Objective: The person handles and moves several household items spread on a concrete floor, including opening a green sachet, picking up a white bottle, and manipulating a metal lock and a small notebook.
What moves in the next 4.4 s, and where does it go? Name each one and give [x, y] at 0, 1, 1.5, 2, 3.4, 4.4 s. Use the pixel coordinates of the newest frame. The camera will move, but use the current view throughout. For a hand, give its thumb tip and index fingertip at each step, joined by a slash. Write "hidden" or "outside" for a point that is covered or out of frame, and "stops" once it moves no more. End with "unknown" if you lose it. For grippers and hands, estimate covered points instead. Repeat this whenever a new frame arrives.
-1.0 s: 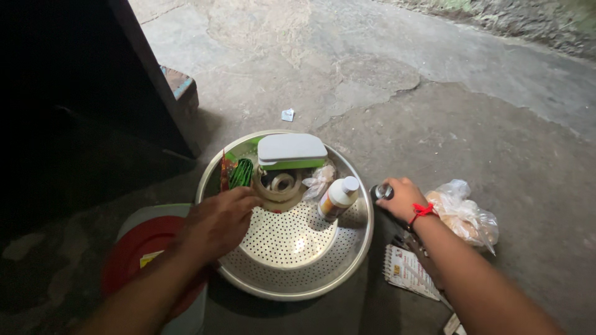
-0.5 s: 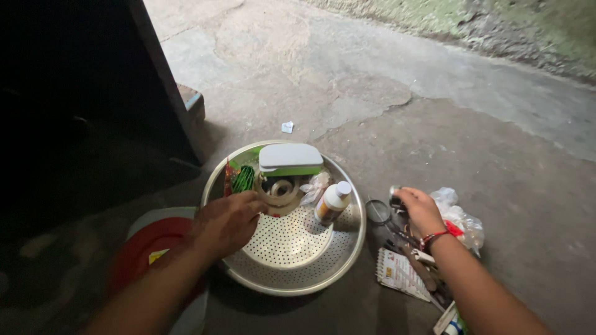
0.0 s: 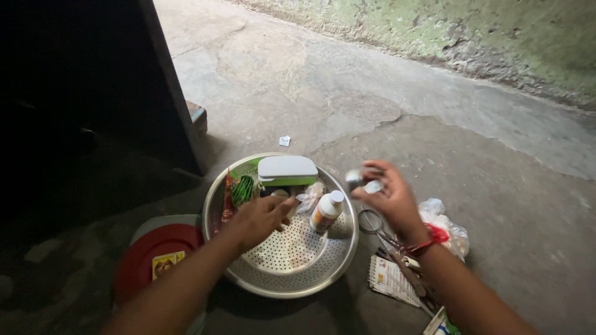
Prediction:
silver metal padlock: [361, 181] [288, 217] [284, 226] [286, 221] [320, 209] [345, 233]
left hand: [291, 200]/[291, 205] [291, 223]/[285, 211] [286, 229]/[283, 219] [290, 228]/[283, 212] [312, 170]/[336, 184] [333, 188]/[357, 209]
right hand: [359, 193]/[366, 167] [303, 244]/[287, 224] [301, 248]/[300, 240] [293, 239]/[297, 246] [343, 231]/[350, 226] [357, 260]/[363, 250]

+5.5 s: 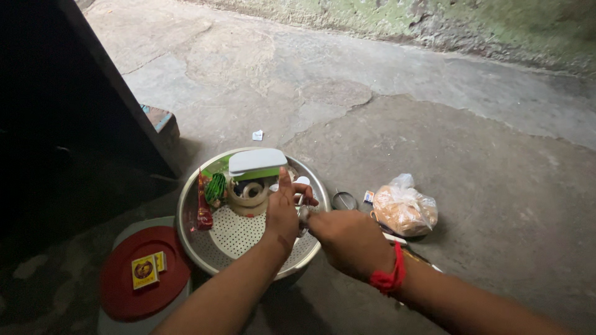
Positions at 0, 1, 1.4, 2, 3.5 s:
silver metal padlock: [304, 215] [301, 223] [312, 236] hidden [302, 210]
left hand: [279, 171]/[307, 197] [292, 178]/[312, 193] [327, 201]/[333, 218] [353, 218]/[344, 228] [301, 189]/[306, 197]
right hand: [317, 236]/[315, 230] [323, 236]/[309, 219] [328, 222]/[332, 216] [353, 222]/[356, 208] [336, 218]/[338, 204]

